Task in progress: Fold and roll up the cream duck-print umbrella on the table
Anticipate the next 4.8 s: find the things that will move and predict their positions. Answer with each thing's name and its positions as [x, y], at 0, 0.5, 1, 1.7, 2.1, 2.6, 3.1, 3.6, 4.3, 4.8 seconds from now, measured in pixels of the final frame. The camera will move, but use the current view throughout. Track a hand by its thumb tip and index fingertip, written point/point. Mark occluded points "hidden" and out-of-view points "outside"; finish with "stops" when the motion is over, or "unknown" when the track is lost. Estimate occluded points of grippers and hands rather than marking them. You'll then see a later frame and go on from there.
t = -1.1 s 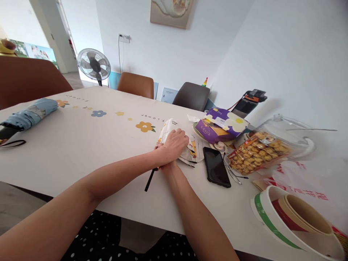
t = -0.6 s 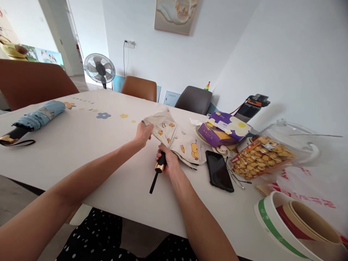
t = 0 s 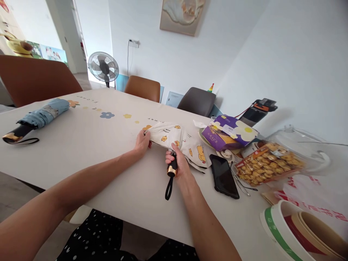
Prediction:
cream duck-print umbrella: [176, 142] [180, 139] stops
left hand: [150, 134]/[150, 135] [160, 143]/[159, 144] [160, 146]/[162, 146] [159, 136]/[156, 140] [158, 139]/[155, 141] stops
right hand: [172, 143]/[172, 148] [175, 145]/[179, 148] [177, 144]/[181, 148] [173, 145]/[177, 148] [175, 145]/[178, 148] [174, 145]/[177, 148] [171, 148]/[173, 151] stops

